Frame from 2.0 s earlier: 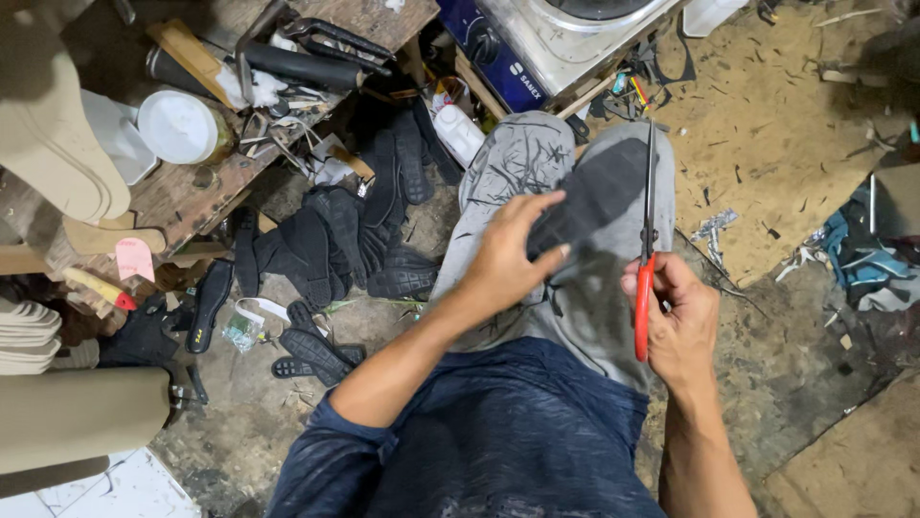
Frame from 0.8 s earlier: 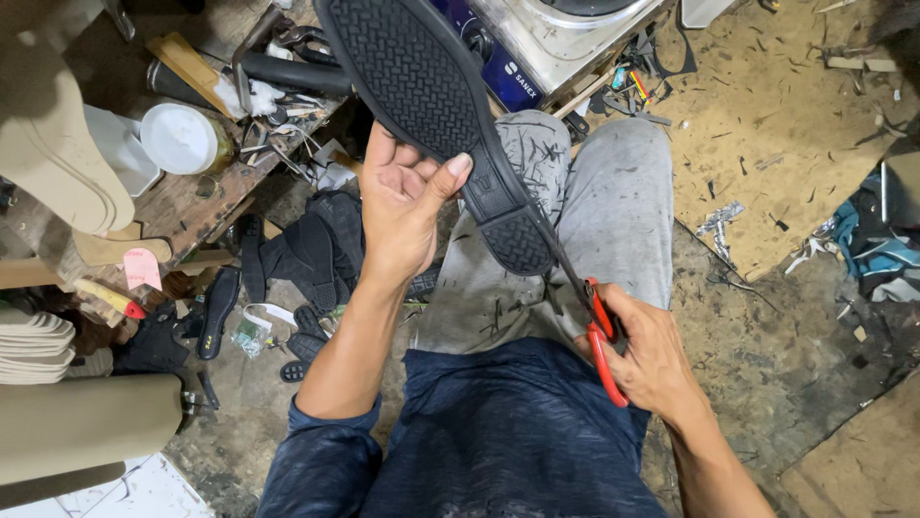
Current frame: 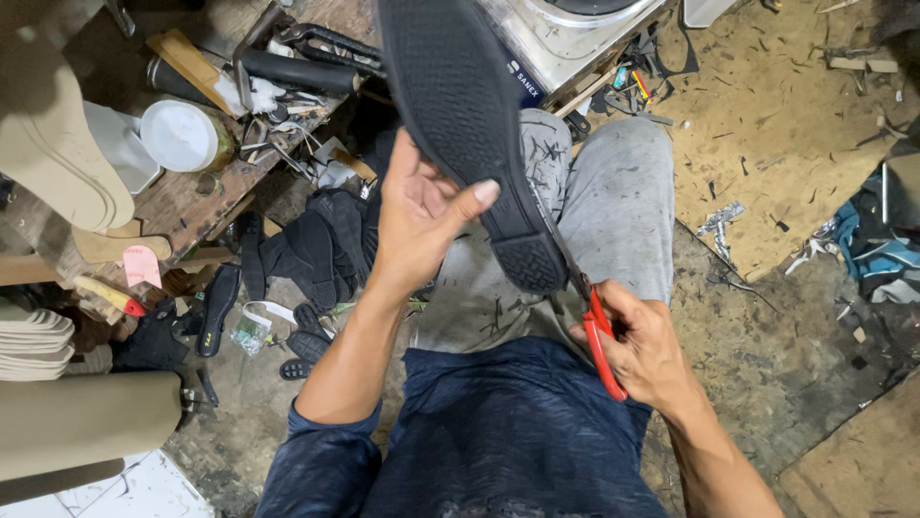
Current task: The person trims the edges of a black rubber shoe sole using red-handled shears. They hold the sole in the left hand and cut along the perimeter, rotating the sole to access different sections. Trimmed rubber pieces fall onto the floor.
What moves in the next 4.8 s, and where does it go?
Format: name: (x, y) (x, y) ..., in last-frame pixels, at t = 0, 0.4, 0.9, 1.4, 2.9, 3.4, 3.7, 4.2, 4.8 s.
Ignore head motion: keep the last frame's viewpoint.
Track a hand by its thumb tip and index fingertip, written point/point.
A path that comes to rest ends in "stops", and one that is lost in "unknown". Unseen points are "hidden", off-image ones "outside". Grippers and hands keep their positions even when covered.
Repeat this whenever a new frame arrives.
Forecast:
black rubber shoe sole: (474, 137) (450, 144) (479, 171) (498, 189) (500, 230) (501, 229) (510, 231) (511, 232) (496, 219)
red-handled shears: (585, 291) (589, 312) (588, 300) (626, 264) (573, 276) (581, 272) (579, 263) (595, 257) (555, 285)
left hand: (490, 191)/(454, 114) (480, 180)/(428, 103) (503, 206)/(459, 128) (518, 217)/(477, 146) (495, 210)/(480, 146) (497, 212)/(483, 141) (504, 218)/(494, 150) (504, 220)/(491, 148) (487, 195)/(463, 143)
right hand: (574, 327)/(597, 316) (582, 342)/(589, 329) (569, 315)/(589, 313) (624, 285)/(594, 270) (561, 310)/(586, 288) (564, 303)/(588, 281) (563, 299)/(587, 269) (576, 292)/(586, 291) (546, 317)/(573, 282)

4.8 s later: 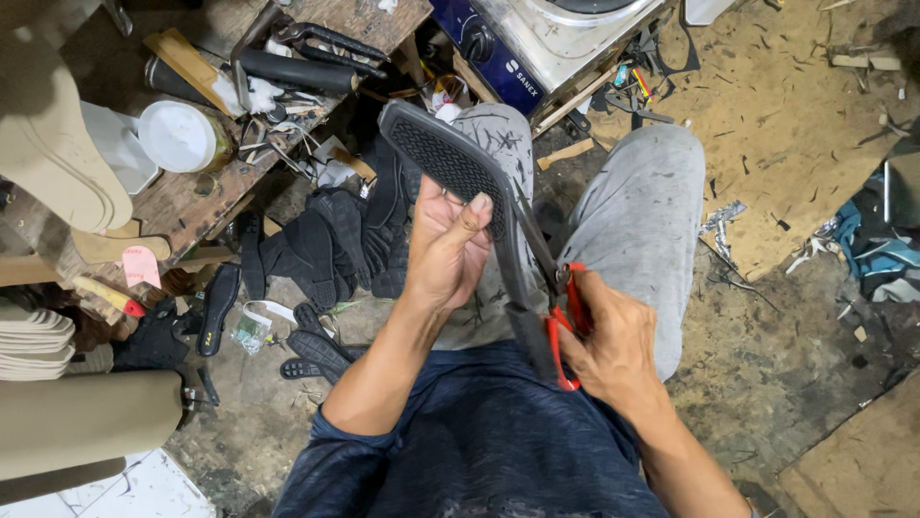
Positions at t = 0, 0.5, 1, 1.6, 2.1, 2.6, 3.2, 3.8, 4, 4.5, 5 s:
black rubber shoe sole: (496, 219) (498, 222) (509, 231) (510, 243) (507, 246) (507, 255) (488, 259) (475, 265) (460, 270) stops
red-handled shears: (555, 285) (556, 279) (590, 293) (563, 269) (567, 274) (571, 275) (587, 275) (580, 270) (588, 275) (590, 280) (591, 283)
left hand: (486, 195)/(462, 142) (487, 205)/(463, 151) (495, 206)/(477, 148) (498, 207)/(490, 160) (496, 209)/(489, 158) (500, 220)/(498, 176) (491, 231)/(497, 185) (491, 258)/(506, 211) (482, 266)/(504, 212) (473, 271)/(498, 224) (471, 270)/(489, 216)
right hand: (546, 317)/(573, 282) (546, 311)/(576, 275) (562, 342)/(565, 308) (548, 309)/(582, 267) (549, 314)/(584, 290) (552, 310)/(586, 288) (570, 313)/(603, 290) (569, 318)/(599, 271) (576, 322)/(603, 271) (584, 321)/(614, 283) (585, 325)/(613, 291)

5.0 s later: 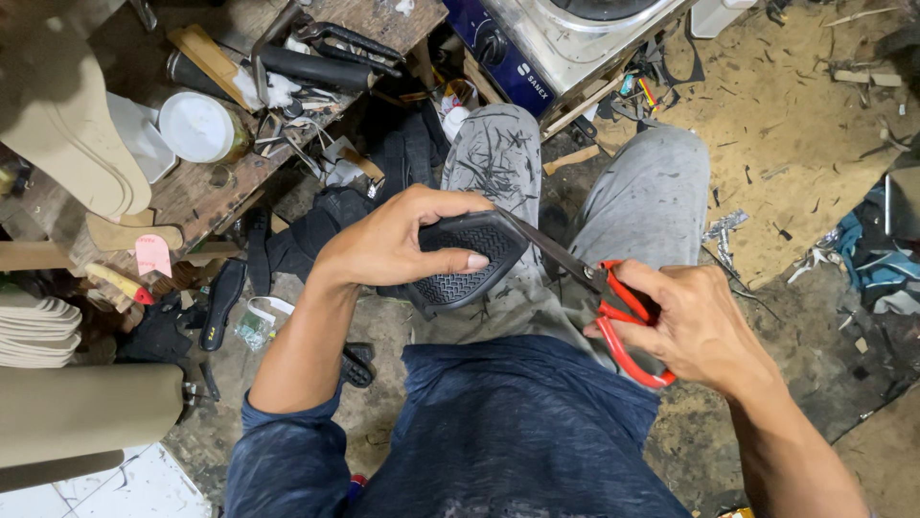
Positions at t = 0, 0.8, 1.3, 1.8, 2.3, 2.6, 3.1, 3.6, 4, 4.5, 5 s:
black rubber shoe sole: (463, 268) (463, 269) (462, 270) (466, 274) (474, 251) (474, 255) (469, 264) stops
red-handled shears: (595, 283) (593, 292) (598, 287) (598, 284) (620, 267) (613, 280) (607, 292) (604, 295) (602, 291) (610, 282) (603, 293)
left hand: (478, 267)/(497, 214) (480, 269)/(504, 231) (482, 269)/(505, 230) (481, 276)/(504, 233) (488, 249)/(506, 223) (483, 253)/(505, 233) (476, 262)/(509, 243) (478, 265)/(510, 244) stops
right hand: (589, 325)/(617, 293) (595, 342)/(632, 309) (598, 333)/(628, 292) (593, 331)/(625, 285) (608, 312)/(638, 270) (614, 328)/(650, 278) (619, 340)/(648, 293) (624, 341)/(643, 295) (614, 343)/(640, 297) (615, 330)/(648, 283) (613, 343)/(632, 289)

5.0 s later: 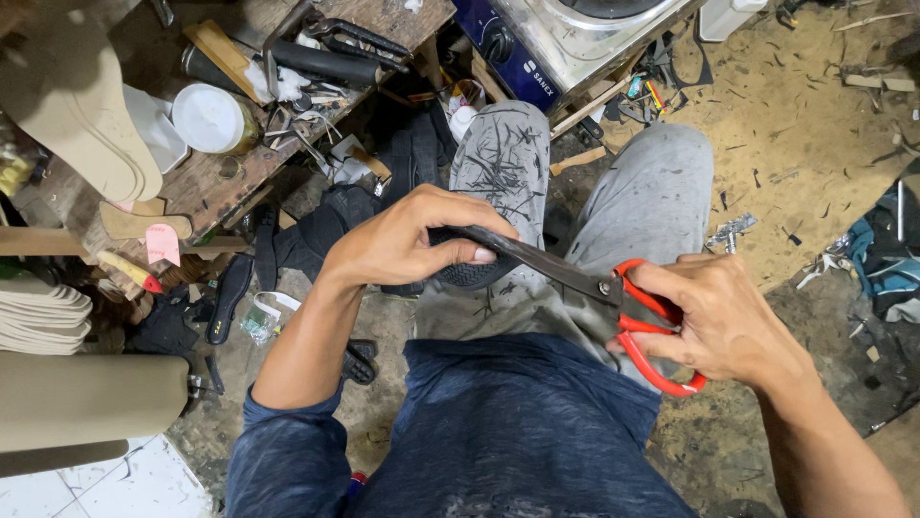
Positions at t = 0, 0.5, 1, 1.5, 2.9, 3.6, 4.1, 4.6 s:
black rubber shoe sole: (471, 260) (474, 261) (477, 259) (468, 252) (412, 118) (449, 161) (442, 156) (430, 136)
red-handled shears: (607, 291) (603, 287) (615, 280) (627, 267) (608, 246) (558, 233) (558, 234) (561, 245)
left hand: (485, 261)/(514, 236) (487, 263)/(515, 235) (487, 263)/(517, 237) (484, 254)/(506, 230) (473, 165)/(444, 124) (475, 191)/(455, 154) (477, 183)/(453, 144) (473, 180)/(452, 133)
right hand: (616, 341)/(636, 287) (607, 338)/(639, 293) (615, 323)/(638, 280) (616, 320)/(649, 279) (591, 278)/(589, 267) (524, 292)/(575, 228) (523, 289)/(573, 236) (534, 301)/(586, 257)

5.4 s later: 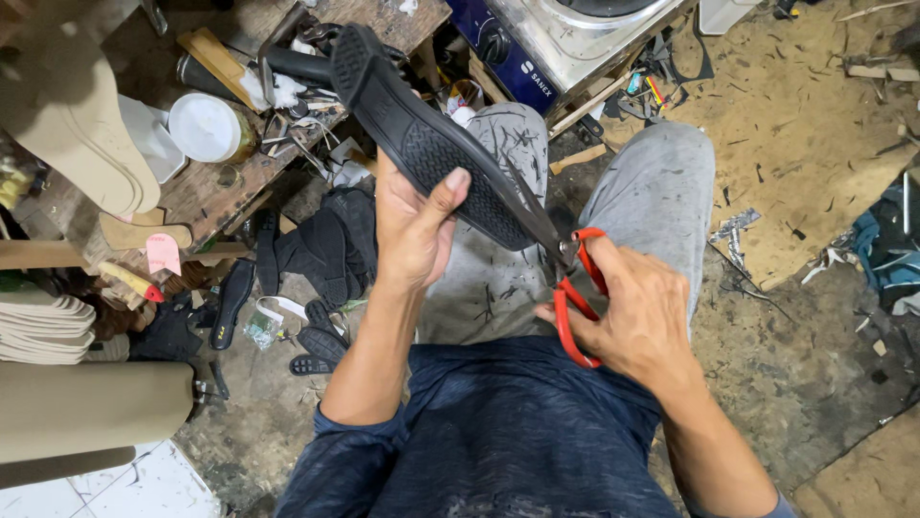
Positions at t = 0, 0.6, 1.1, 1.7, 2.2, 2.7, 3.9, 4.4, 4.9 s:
black rubber shoe sole: (428, 144) (437, 154) (437, 155) (443, 155) (447, 157) (446, 162) (484, 216) (507, 223) (474, 242)
red-handled shears: (558, 253) (556, 251) (560, 259) (564, 265) (558, 264) (557, 269) (554, 250) (564, 259) (564, 276)
left hand: (463, 176)/(420, 112) (475, 188)/(435, 120) (474, 189)/(435, 118) (487, 211)/(451, 128) (481, 202)/(437, 122) (463, 182)/(429, 120) (492, 217)/(467, 149) (509, 225)/(483, 159) (457, 188)/(446, 146)
right hand: (539, 310)/(586, 260) (536, 311)/(582, 251) (531, 313)/(578, 268) (543, 317)/(586, 276) (535, 320)/(583, 283) (540, 324)/(576, 283) (551, 289)/(574, 262) (545, 301)/(561, 287) (565, 314)/(587, 296)

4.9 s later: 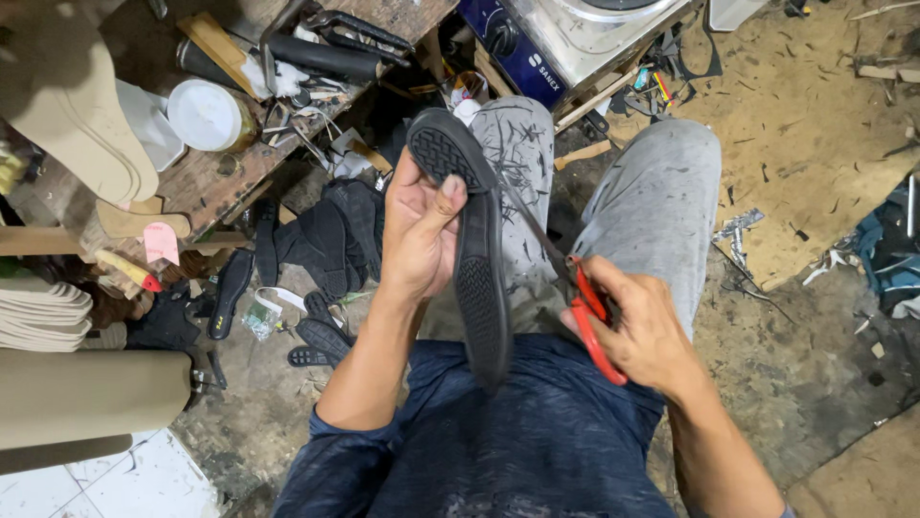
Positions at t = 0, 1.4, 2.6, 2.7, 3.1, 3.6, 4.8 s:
black rubber shoe sole: (477, 237) (495, 241) (459, 225) (460, 225) (370, 41) (452, 150) (444, 140)
red-handled shears: (566, 273) (554, 237) (571, 267) (576, 270) (607, 237) (570, 236) (567, 248)
left hand: (461, 183)/(451, 139) (492, 221)/(496, 181) (445, 233)/(484, 190) (446, 233)/(481, 193) (354, 124)/(324, 84) (486, 192)/(470, 146) (462, 176)/(453, 129)
right hand: (567, 312)/(589, 294) (538, 278)/(577, 236) (574, 311)/(599, 269) (585, 315)/(604, 281) (593, 275)/(618, 275) (545, 285)/(590, 235) (547, 289)/(592, 260)

